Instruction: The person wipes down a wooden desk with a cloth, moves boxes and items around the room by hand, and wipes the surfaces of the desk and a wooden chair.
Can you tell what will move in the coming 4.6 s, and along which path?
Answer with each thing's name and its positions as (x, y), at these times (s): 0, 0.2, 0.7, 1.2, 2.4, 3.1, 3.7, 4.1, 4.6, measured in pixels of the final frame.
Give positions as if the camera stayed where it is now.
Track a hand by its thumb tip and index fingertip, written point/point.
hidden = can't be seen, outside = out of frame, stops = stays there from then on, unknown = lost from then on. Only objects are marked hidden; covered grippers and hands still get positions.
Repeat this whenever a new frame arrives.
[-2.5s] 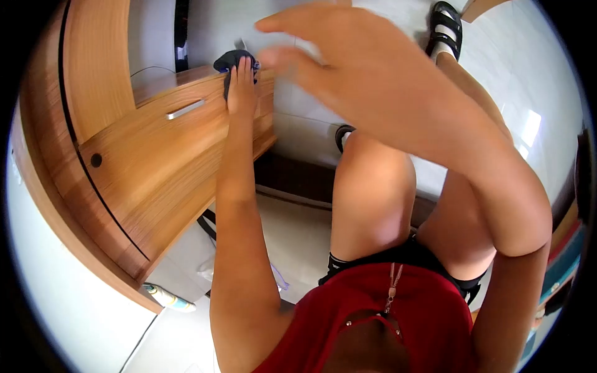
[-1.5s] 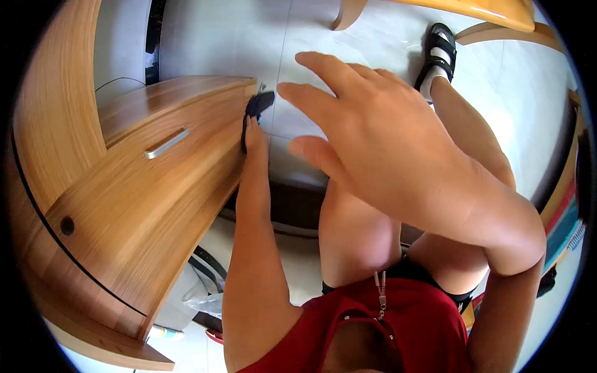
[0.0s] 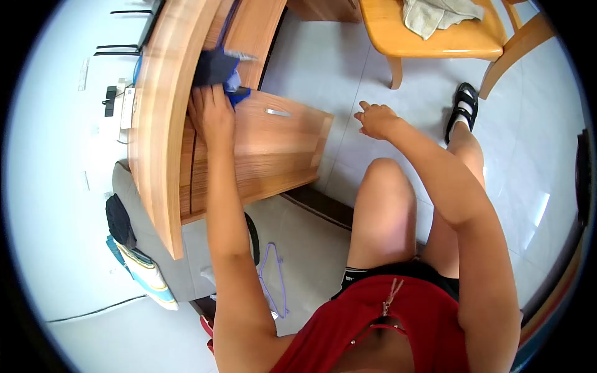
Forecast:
dark blue cloth: (220, 73) (223, 136) (233, 151) (250, 32) (262, 5) outside (253, 94) (184, 136) outside
left hand: (221, 91)/(217, 79) (231, 156)/(227, 151) (191, 181)/(197, 132) (182, 163)/(160, 121) (176, 160)/(162, 127) (175, 158)/(163, 124) (127, 168)/(135, 131) (103, 178)/(119, 137) (114, 184)/(129, 136)
right hand: (363, 134)/(359, 118) (364, 133)/(360, 116) (224, 161)/(227, 116) (228, 48)/(240, 21) (216, 22)/outside outside (247, 96)/(239, 78) (176, 158)/(156, 145) (196, 37)/(198, 26)

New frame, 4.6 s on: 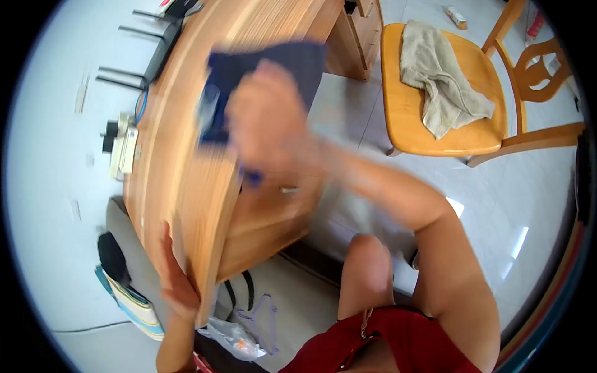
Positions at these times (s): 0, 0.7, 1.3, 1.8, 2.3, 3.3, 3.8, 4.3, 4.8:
dark blue cloth: (261, 93) outside outside outside outside outside outside outside outside
left hand: (161, 293)/(158, 230) (219, 266)/(198, 223) (246, 48)/(215, 54) (248, 35)/(215, 50) (251, 35)/(214, 46) (252, 36)/(213, 45) (250, 36)/(211, 44) (236, 38)/(208, 47) (126, 80)/(125, 94)
right hand: (240, 141)/(242, 126) outside unknown

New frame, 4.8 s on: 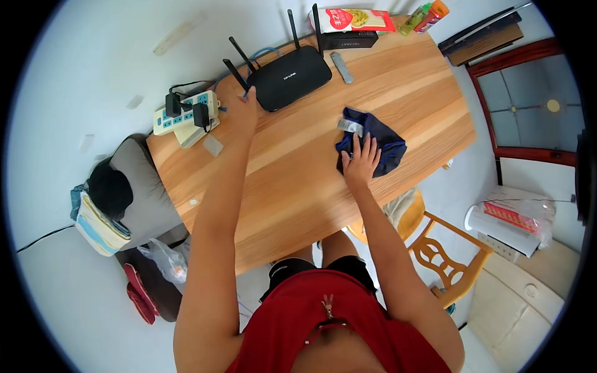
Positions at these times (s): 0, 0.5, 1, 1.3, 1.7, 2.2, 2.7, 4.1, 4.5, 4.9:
dark blue cloth: (370, 143) (370, 137) (321, 98) (298, 91) (268, 106) (294, 103) (304, 161) (263, 139) (231, 110) (220, 95)
black router with antennas: (290, 78) (284, 72) (281, 62) (279, 61) (279, 64) (282, 70) (290, 74) stops
white power strip and notebook stack: (188, 115) (188, 115) (188, 115) (188, 115) (188, 115) (188, 115) (188, 115) (171, 131) stops
left hand: (252, 87)/(235, 86) (236, 57)/(231, 69) (234, 25)/(229, 41) (237, 23)/(229, 35) (232, 31)/(228, 46) (230, 44)/(228, 58) (241, 80)/(241, 86) (197, 146)/(159, 140) stops
right hand: (344, 151)/(357, 134) (342, 150)/(355, 130) (288, 102)/(296, 84) (263, 77)/(272, 64) (237, 112)/(237, 95) (275, 97)/(278, 81) (296, 188)/(288, 171) (253, 163)/(246, 147) (214, 123)/(213, 109) (207, 108)/(206, 92)

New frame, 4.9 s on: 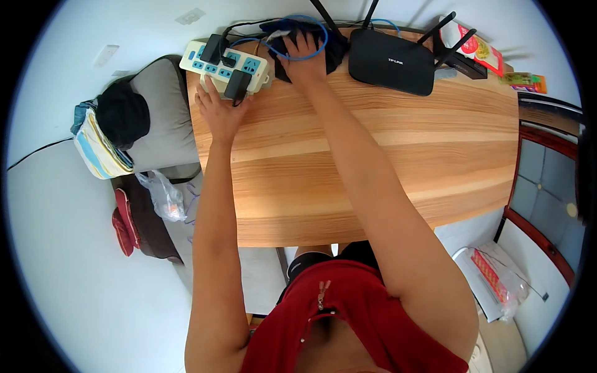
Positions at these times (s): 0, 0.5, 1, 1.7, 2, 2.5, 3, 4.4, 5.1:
dark blue cloth: (303, 47) (345, 144) (315, 152) (216, 73) (209, 68) (250, 154) (265, 139) (231, 116) (441, 199)
white power strip and notebook stack: (226, 67) (239, 64) (278, 43) stops
left hand: (252, 97)/(207, 76) (270, 91)/(223, 70) (317, 89)/(271, 62) (220, 182)/(198, 178) (221, 183)/(198, 178) (212, 187)/(192, 183) (218, 183)/(197, 179) (215, 191)/(193, 184) (279, 218)/(269, 199)
right hand: (280, 55)/(287, 36) (323, 165)/(327, 144) (298, 185)/(291, 166) (202, 94)/(198, 73) (192, 85)/(186, 70) (253, 183)/(239, 179) (276, 153)/(265, 133) (232, 136)/(225, 121) (421, 206)/(434, 199)

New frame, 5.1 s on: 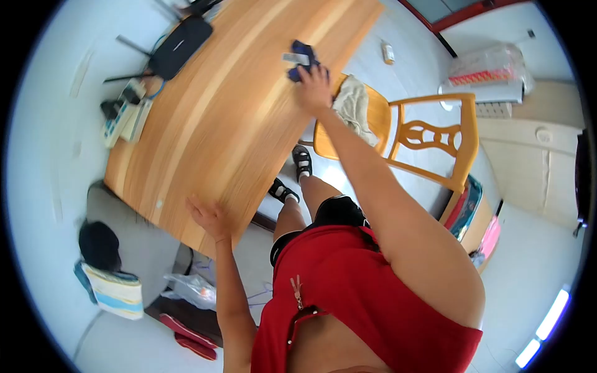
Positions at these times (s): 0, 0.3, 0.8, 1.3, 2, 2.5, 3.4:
dark blue cloth: (304, 62) (260, 152) (345, 36) (469, 165) (475, 133) (477, 145) (475, 148)
wooden chair: (378, 123) (378, 123) (378, 123) (377, 134) (388, 130) (385, 130) (387, 138)
beige towel: (354, 108) (354, 108) (354, 108) (354, 108) (355, 115) (338, 119) outside
left hand: (212, 201)/(192, 195) (230, 129)/(210, 121) (240, 116)/(218, 110) (241, 114)/(217, 110) (356, 145)/(358, 133) (349, 125)/(337, 114) (323, 39)/(306, 33)
right hand: (299, 83)/(300, 68) (262, 164)/(252, 155) (348, 50)/(346, 45) (465, 166)/(474, 166) (474, 137)/(480, 131) (474, 148)/(482, 142) (473, 148)/(481, 147)

